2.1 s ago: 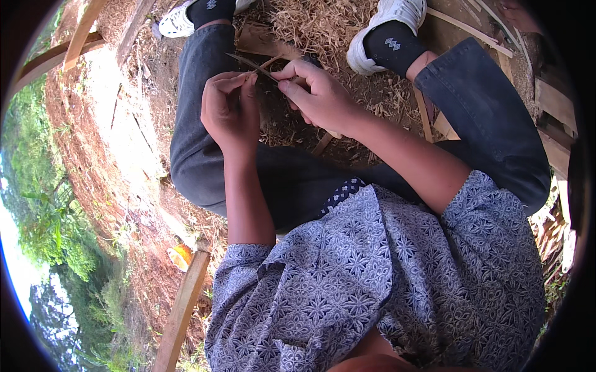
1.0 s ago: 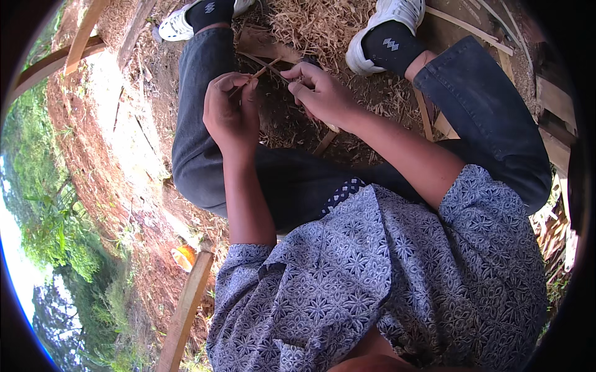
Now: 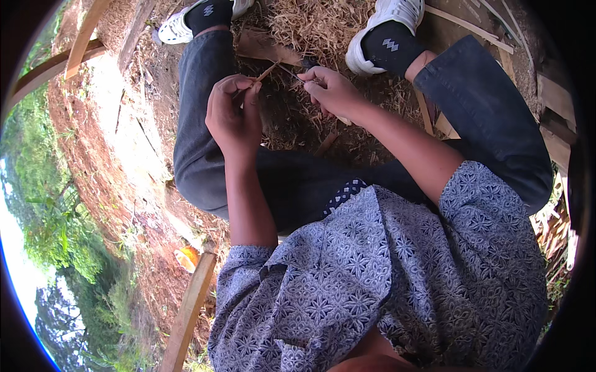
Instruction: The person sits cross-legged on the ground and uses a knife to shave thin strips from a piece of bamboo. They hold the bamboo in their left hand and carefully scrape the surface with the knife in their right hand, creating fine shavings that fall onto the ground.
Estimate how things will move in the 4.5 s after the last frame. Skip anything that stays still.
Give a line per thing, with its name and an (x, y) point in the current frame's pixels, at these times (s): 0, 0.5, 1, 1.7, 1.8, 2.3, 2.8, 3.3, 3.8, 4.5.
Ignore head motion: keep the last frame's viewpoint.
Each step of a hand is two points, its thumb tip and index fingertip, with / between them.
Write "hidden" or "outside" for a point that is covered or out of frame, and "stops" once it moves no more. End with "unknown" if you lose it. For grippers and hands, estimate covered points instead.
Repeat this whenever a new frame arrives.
knife with pale wooden handle: (302, 82) (287, 82) (302, 81) (283, 85) (301, 85) (288, 84) (305, 84) (302, 84) (278, 93) (305, 87)
left hand: (254, 85)/(248, 84) (253, 82)/(246, 83) (251, 84)/(243, 85) stops
right hand: (300, 85)/(292, 78) (295, 86)/(287, 78) (301, 85)/(294, 76) (290, 92)/(282, 80) (296, 90)/(289, 79) (297, 89)/(288, 78) (301, 90)/(295, 79) (303, 91)/(298, 79) (289, 98)/(278, 83) (303, 91)/(297, 83)

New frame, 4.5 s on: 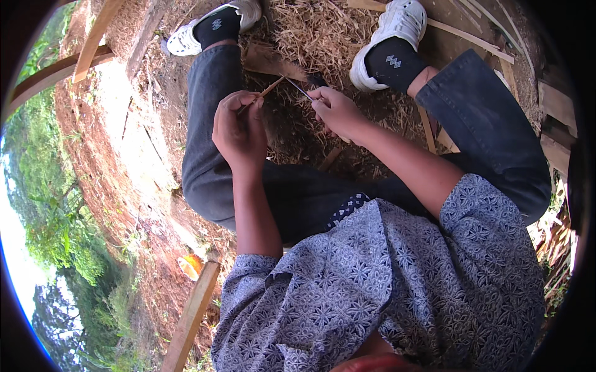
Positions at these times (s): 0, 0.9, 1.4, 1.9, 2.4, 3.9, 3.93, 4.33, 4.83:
knife with pale wooden handle: (312, 100) (300, 99) (308, 99) (315, 99) (299, 98) (296, 99) (295, 99) (293, 99) (306, 98)
right hand: (311, 103)/(305, 95) (306, 107)/(298, 92) (307, 104)/(298, 91) (316, 106)/(311, 96) (306, 106)/(297, 93) (303, 104)/(295, 95) (300, 103)/(291, 95) (299, 106)/(290, 97) (309, 102)/(306, 97)

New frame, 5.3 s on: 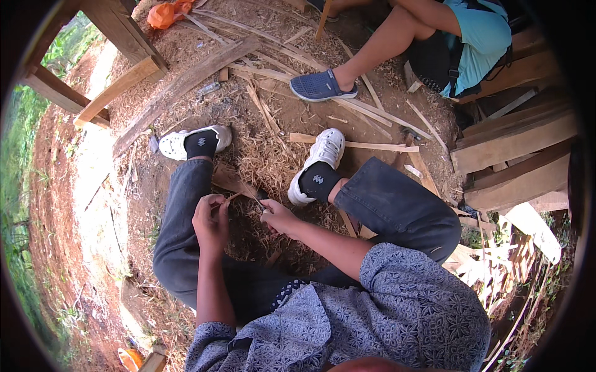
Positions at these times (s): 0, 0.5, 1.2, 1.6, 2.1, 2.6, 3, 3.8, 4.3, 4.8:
thin bamboo stick: (230, 197) (218, 198) stops
knife with pale wooden handle: (265, 209) (258, 200) (251, 201) (249, 205) (245, 207) (242, 207) (247, 209) stops
left hand: (222, 205)/(220, 200) (213, 198)/(210, 197) (218, 196)/(214, 194) (219, 195)/(215, 194) (211, 198)/(209, 196) (208, 200)/(206, 198) stops
right hand: (261, 217)/(262, 202) (262, 208)/(262, 194) (255, 209)/(252, 195) (253, 212)/(249, 199) (249, 215)/(245, 204) (248, 216)/(244, 205) (253, 215)/(248, 205) stops

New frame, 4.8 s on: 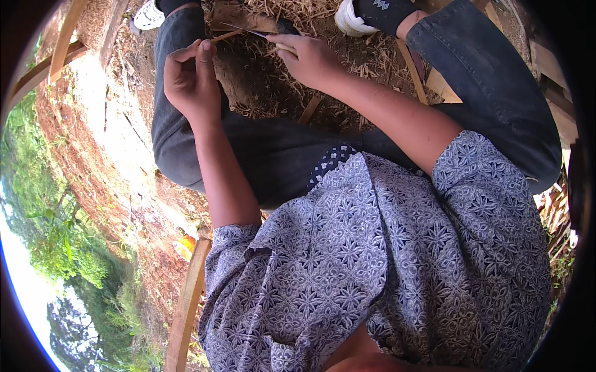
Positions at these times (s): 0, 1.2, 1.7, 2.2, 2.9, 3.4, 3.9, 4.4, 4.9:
knife with pale wooden handle: (275, 43) (279, 40) (258, 44) (257, 42) (286, 44) (275, 46) (272, 44) (258, 43) (276, 45)
right hand: (283, 50)/(271, 37) (287, 46)/(276, 38) (268, 54)/(256, 42) (272, 51)/(257, 40) (290, 49)/(281, 36) (276, 51)/(264, 36) (280, 53)/(270, 38) (270, 51)/(258, 37) (281, 54)/(271, 38)

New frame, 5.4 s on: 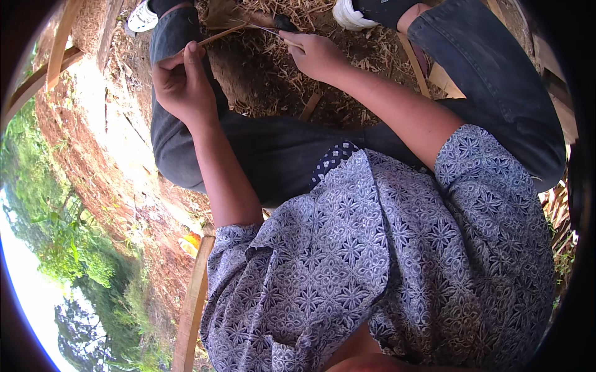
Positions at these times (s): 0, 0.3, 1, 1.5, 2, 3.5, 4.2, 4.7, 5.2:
knife with pale wooden handle: (283, 39) (255, 41) (278, 37) (267, 39) (254, 40) (265, 31) (281, 40) (278, 30) (271, 37)
right hand: (289, 45)/(279, 30) (268, 51)/(255, 35) (284, 45)/(273, 33) (277, 50)/(267, 37) (267, 52)/(253, 38) (276, 44)/(264, 23) (285, 47)/(278, 28) (283, 42)/(279, 27) (279, 49)/(271, 30)

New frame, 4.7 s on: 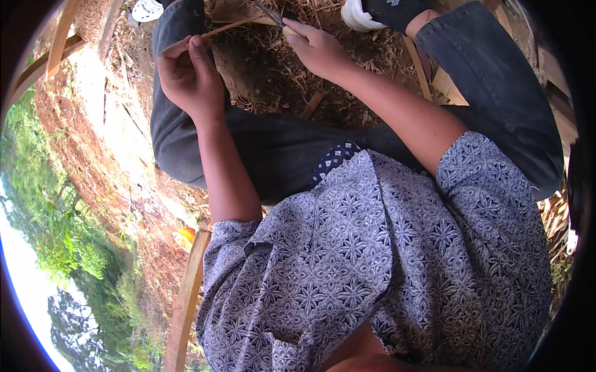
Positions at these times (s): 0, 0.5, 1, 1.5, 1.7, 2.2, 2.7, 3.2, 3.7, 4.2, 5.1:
knife with pale wooden handle: (284, 27) (277, 34) (293, 34) (289, 34) (266, 34) (286, 35) (260, 36) (280, 37) (258, 36) (289, 36) (285, 37)
right hand: (289, 39)/(286, 24) (285, 46)/(277, 26) (295, 42)/(291, 28) (292, 41)/(286, 25) (276, 48)/(268, 28) (289, 43)/(285, 28) (274, 49)/(266, 28) (284, 47)/(276, 27) (275, 53)/(267, 32) (286, 48)/(277, 28) (288, 48)/(282, 28)

